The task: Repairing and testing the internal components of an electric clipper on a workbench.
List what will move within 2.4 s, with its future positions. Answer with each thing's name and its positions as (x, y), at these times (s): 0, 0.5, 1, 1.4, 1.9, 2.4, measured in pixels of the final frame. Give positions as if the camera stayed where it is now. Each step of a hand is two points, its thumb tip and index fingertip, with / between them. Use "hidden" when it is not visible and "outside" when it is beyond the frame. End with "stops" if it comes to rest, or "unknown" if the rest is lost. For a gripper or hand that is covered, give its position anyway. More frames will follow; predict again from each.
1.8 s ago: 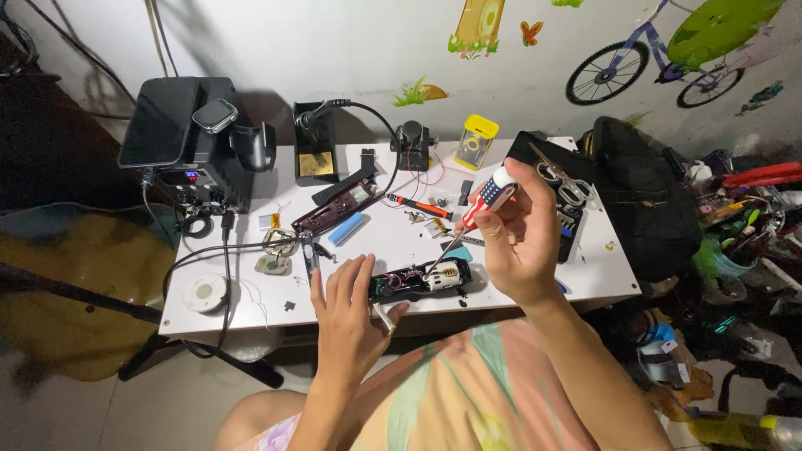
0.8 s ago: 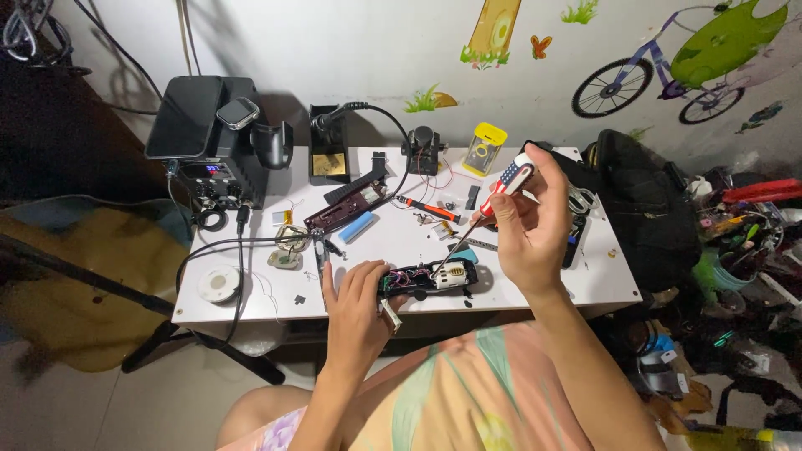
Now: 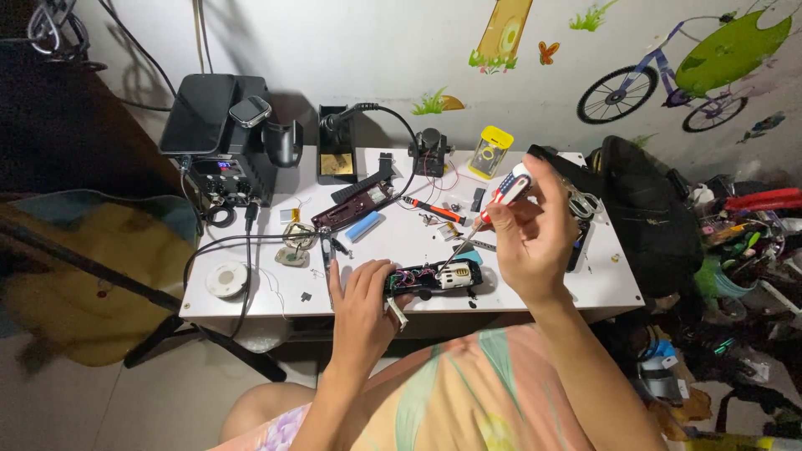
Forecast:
flag-pattern screwdriver: (494, 208) (490, 211) (469, 215) (463, 225) (456, 204) (468, 183)
opened black clipper body with white motor: (431, 277) (431, 277) (430, 278) (423, 272) (416, 272) (413, 265)
left hand: (408, 291)/(394, 268) (414, 294)/(395, 266) (410, 294)/(394, 268) (389, 303)/(391, 267) (389, 299)/(391, 267) (387, 274)/(385, 263)
right hand: (493, 206)/(528, 165) (489, 212)/(525, 170) (458, 223)/(484, 177) (465, 228)/(470, 195) (477, 183)/(453, 198) (483, 161)/(458, 170)

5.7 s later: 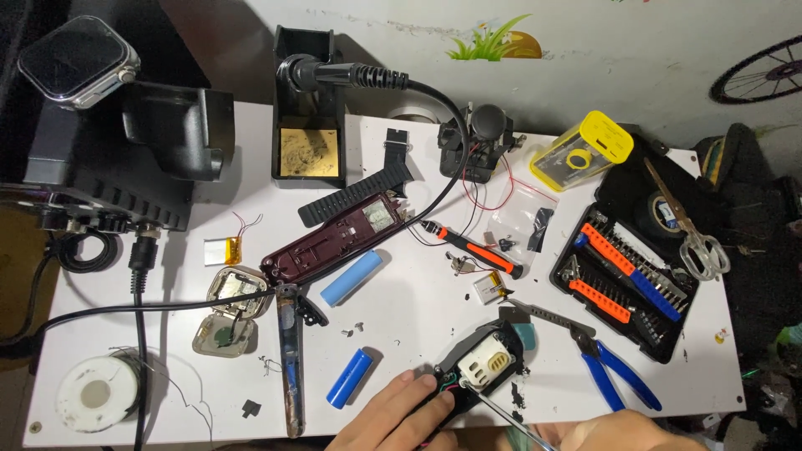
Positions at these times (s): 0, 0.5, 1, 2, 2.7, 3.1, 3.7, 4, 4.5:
flag-pattern screwdriver: hidden (533, 436) (535, 428) (537, 429) (540, 429) outside outside (622, 442) (591, 448)
left hand: (452, 420)/(456, 405) (458, 429)/(452, 425) (428, 419)/(429, 391) (433, 391)/(441, 381) (432, 398)/(438, 381) (418, 418)/(435, 388) (382, 441)/(434, 392) (367, 430)/(434, 384) (371, 432)/(436, 384)

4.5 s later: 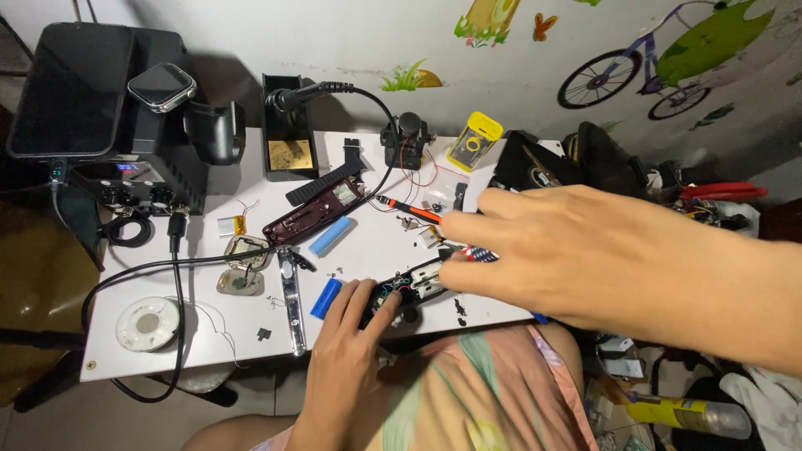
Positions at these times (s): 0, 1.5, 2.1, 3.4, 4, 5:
flag-pattern screwdriver: (466, 256) (479, 254) (468, 260) (474, 233) (456, 217) (438, 217)
opened black clipper body with white motor: (403, 289) (407, 289) (396, 289) (395, 286) (387, 294) (391, 307)
left hand: (353, 350)/(394, 296) (337, 338)/(392, 294) (340, 338)/(391, 294) (338, 336)/(390, 294) (347, 339)/(386, 295) (362, 323)/(388, 301)
right hand: (546, 244)/(497, 276) (505, 174)/(480, 224) (503, 231)/(447, 221) (515, 210)/(454, 185) (451, 210)/(447, 187) (456, 194)/(430, 192)

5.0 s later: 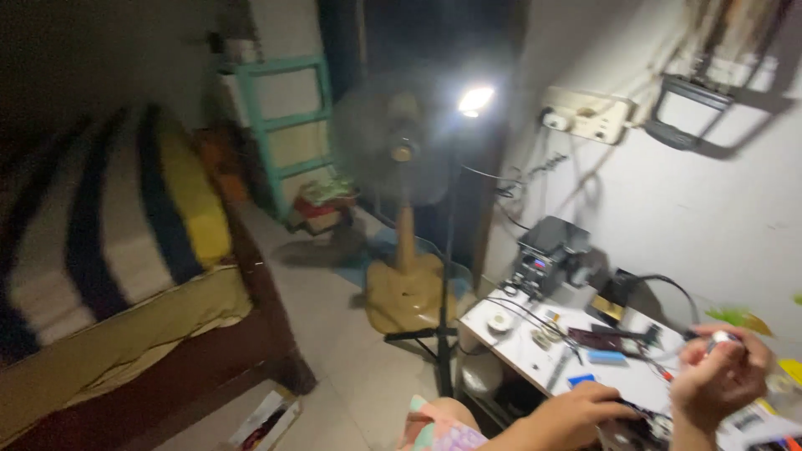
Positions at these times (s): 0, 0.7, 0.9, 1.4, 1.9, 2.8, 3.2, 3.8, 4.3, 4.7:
flag-pattern screwdriver: (714, 351) (717, 351) (714, 356) (722, 357) (709, 357) (696, 373) (693, 372) (700, 366) (707, 372) (719, 379)
opened black clipper body with white motor: (637, 426) (642, 416) (640, 415) (642, 414) (655, 421) (656, 423) (654, 423) (659, 422) (658, 422) (665, 422)
right hand: (735, 337)/(716, 337) (735, 340)/(728, 327) (748, 340)/(726, 326) (760, 345)/(736, 322) (701, 324)/(728, 339) (701, 362)/(711, 365) (714, 369)/(701, 362) (701, 337)/(680, 331) (706, 338)/(693, 343) (711, 339)/(697, 343)

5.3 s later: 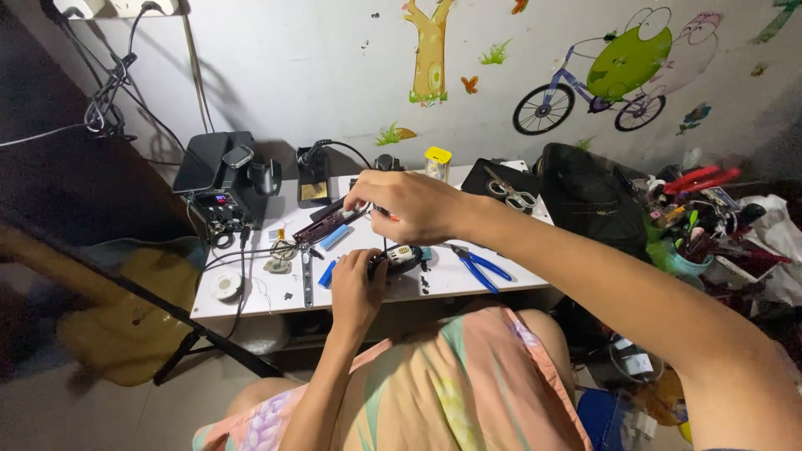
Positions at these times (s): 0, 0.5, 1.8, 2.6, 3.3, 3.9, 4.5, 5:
flag-pattern screwdriver: (382, 219) (385, 204) (461, 202) (476, 196) (492, 199) (483, 196) (453, 192) (442, 197)
left hand: (387, 264)/(380, 256) (389, 266)/(387, 261) (374, 260)/(384, 261) (382, 266)/(383, 253) (340, 219)/(347, 215) (355, 217)/(355, 209) (410, 256)/(403, 243) (409, 257)/(402, 245)
right hand: (375, 215)/(359, 213) (375, 215)/(361, 178) (471, 201)/(475, 186) (480, 193)/(505, 177) (501, 196)/(529, 172) (491, 197)/(521, 170) (451, 195)/(479, 176) (435, 205)/(464, 182)

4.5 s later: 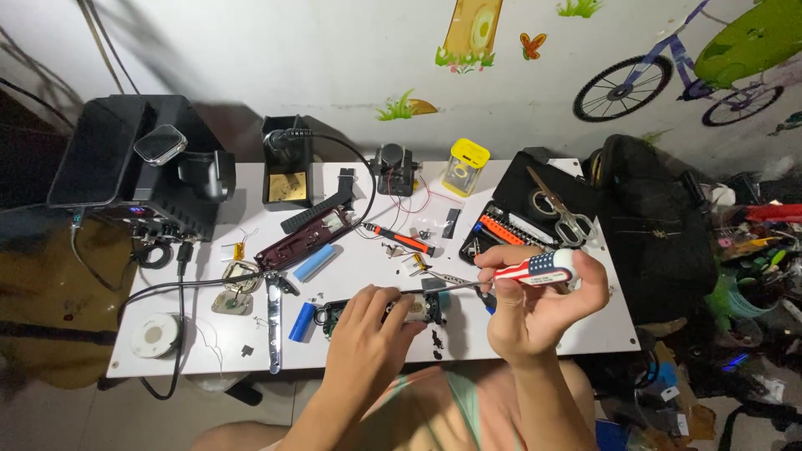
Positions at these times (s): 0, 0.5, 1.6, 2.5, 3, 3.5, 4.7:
flag-pattern screwdriver: (511, 274) (493, 285) (418, 301) (442, 279) (440, 283) (441, 287) (434, 297)
left hand: (421, 317)/(412, 299) (419, 315)/(410, 299) (405, 313)/(415, 311) stops
right hand: (506, 279)/(564, 258) (478, 290)/(540, 274) (419, 284)/(425, 274) (456, 267)/(453, 261) (444, 273)/(451, 245) (466, 253)/(471, 253) (451, 258)/(447, 258)

